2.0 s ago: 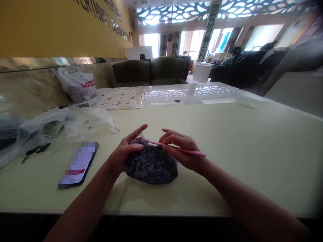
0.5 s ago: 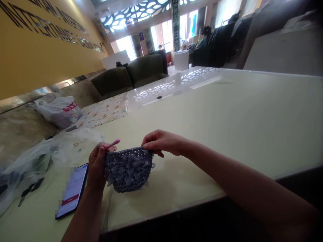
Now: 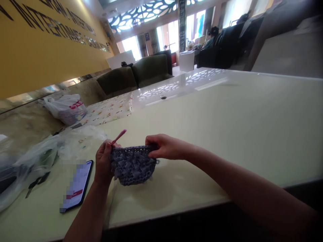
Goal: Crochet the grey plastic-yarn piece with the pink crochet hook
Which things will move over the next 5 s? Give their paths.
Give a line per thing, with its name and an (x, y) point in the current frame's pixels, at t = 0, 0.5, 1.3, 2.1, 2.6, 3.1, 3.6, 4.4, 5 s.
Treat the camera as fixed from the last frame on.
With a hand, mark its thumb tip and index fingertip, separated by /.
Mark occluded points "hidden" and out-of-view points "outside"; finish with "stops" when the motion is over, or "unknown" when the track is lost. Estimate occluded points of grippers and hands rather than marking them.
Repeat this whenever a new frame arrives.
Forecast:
grey crocheted piece with trailing yarn: (133, 165) (146, 178) (142, 173) (130, 167) (138, 160) (139, 173) (140, 172) (145, 176) (145, 180)
pink crochet hook: (116, 139) (157, 161) (161, 156) (160, 153) (156, 164) (163, 159) (159, 155) (158, 159) (157, 159)
left hand: (112, 142)/(115, 147) (137, 155)/(139, 141) (125, 148)/(133, 134) (126, 153)/(126, 129) (137, 152)/(125, 129) (130, 155)/(132, 132) (135, 154)/(136, 136) (143, 157)/(129, 131) (143, 162)/(130, 132)
right hand: (151, 156)/(150, 152) (140, 157)/(146, 162) (145, 150)/(142, 152) (143, 154)/(140, 158) (145, 149)/(150, 158) (144, 154)/(145, 158) (144, 153)/(150, 157) (142, 157)/(152, 163) (142, 160)/(151, 165)

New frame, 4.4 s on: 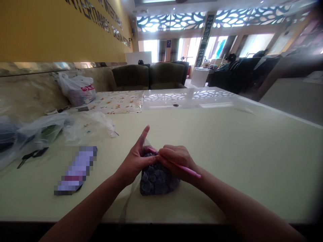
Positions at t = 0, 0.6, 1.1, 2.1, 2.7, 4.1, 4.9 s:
grey crocheted piece with trailing yarn: (157, 177) (158, 180) (156, 176) (153, 180) (157, 173) (155, 167) (156, 168)
pink crochet hook: (175, 163) (174, 163) (168, 172) (175, 163) stops
left hand: (160, 157)/(146, 127) (159, 162)/(147, 128) (160, 155)/(146, 128) (156, 160)/(145, 126) (151, 152)/(144, 126) (153, 148)/(153, 134) (156, 151)/(153, 135)
right hand: (158, 156)/(166, 165) (158, 160)/(165, 167) (161, 153)/(163, 161) (158, 159)/(161, 164) (160, 158)/(165, 165) (162, 151)/(163, 156) (161, 151)/(164, 158)

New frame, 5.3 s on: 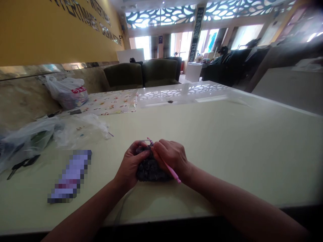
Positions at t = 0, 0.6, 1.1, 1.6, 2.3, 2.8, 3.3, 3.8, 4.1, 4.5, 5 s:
grey crocheted piece with trailing yarn: (150, 166) (150, 171) (146, 169) (144, 171) (148, 175) (147, 169) (143, 165) (148, 160) (151, 169) (148, 166) (146, 163)
pink crochet hook: (165, 162) (175, 158) (176, 146) (175, 151) (171, 158) (176, 149) (180, 153) (166, 168) (176, 157) (175, 159) (175, 149)
left hand: (150, 150)/(146, 144) (144, 151)/(137, 128) (137, 150)/(139, 127) (142, 152)/(139, 125) (147, 154)/(150, 134) (144, 154)/(148, 135) (143, 151)/(141, 128) (150, 152)/(142, 130) (146, 154)/(144, 129) (143, 151)/(141, 129) (142, 149)/(143, 132)
right hand: (155, 147)/(159, 155) (156, 152)/(157, 156) (160, 145)/(161, 152) (157, 150)/(157, 157) (155, 153)/(151, 154) (160, 146)/(155, 150) (162, 154)/(155, 156) (154, 153)/(157, 161) (155, 155)/(156, 158) (157, 152)/(156, 157) (158, 148)/(159, 155)

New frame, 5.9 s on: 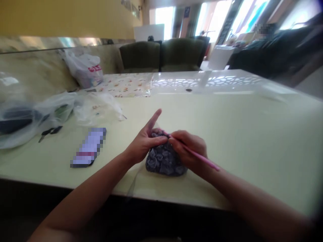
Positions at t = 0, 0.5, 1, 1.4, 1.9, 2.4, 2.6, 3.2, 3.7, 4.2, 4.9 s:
grey crocheted piece with trailing yarn: (165, 157) (164, 157) (163, 160) (165, 157) (164, 159) (164, 158) (163, 164) (162, 161) (162, 161) (158, 162) (169, 163)
pink crochet hook: (191, 151) (179, 153) (183, 154) (178, 153) (183, 153) (179, 156) (190, 158) (182, 155) (180, 157) (198, 148) (186, 143)
left hand: (167, 138)/(159, 110) (170, 141)/(159, 110) (170, 144)/(158, 110) (169, 139)/(160, 112) (170, 144)/(156, 108) (169, 139)/(159, 112) (165, 142)/(161, 112) (167, 142)/(156, 107) (168, 140)/(162, 113) (155, 137)/(161, 111) (168, 135)/(168, 143)
right hand: (171, 138)/(171, 143) (171, 136)/(172, 144) (169, 141)/(173, 148) (173, 136)/(173, 145) (169, 141)/(174, 149) (170, 138)/(172, 146) (171, 143)/(171, 147) (170, 140)/(176, 150) (170, 140)/(172, 148) (177, 140)/(178, 149) (168, 140)/(169, 141)

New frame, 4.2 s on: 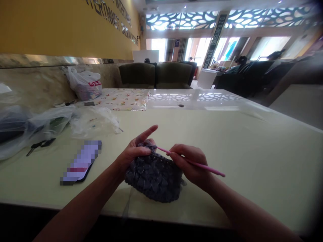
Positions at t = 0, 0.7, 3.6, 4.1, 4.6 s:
grey crocheted piece with trailing yarn: (153, 176) (164, 177) hidden hidden (221, 209)
pink crochet hook: (190, 161) (179, 157) hidden hidden (240, 214)
left hand: (151, 151)/(157, 127) (162, 149)/(163, 157) outside (43, 230)/(55, 212) unknown
right hand: (171, 154)/(172, 162) (163, 154)/(163, 155) unknown

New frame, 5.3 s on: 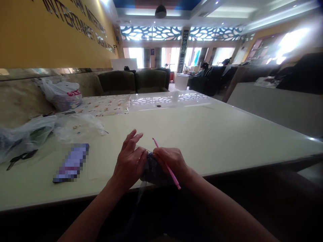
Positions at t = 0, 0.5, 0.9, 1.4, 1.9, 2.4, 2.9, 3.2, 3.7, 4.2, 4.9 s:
grey crocheted piece with trailing yarn: (154, 169) (146, 167) (140, 151) (131, 143) (134, 137) (136, 147) (134, 147) (142, 148) (142, 150) (139, 151) (131, 151)
pink crochet hook: (167, 164) (159, 157) (156, 140) (154, 130) (153, 137) (149, 147) (156, 137) (154, 137) (153, 137) (149, 148) (158, 137)
left hand: (146, 154)/(148, 155) (147, 149)/(143, 131) (143, 136)/(143, 121) (134, 133)/(136, 130) (134, 134)/(134, 133) (139, 134)/(141, 126) (134, 132)/(135, 123) (140, 137)/(142, 128) (139, 134)/(134, 121) (142, 135)/(131, 119) (132, 134)/(135, 120)
right hand: (157, 155)/(156, 160) (149, 150)/(148, 144) (147, 133)/(143, 131) (143, 131)/(140, 134) (143, 134)/(141, 138) (142, 137)/(142, 141) (144, 133)/(143, 139) (143, 133)/(147, 139) (143, 133)/(145, 138) (142, 136)/(144, 142) (146, 134)/(148, 140)

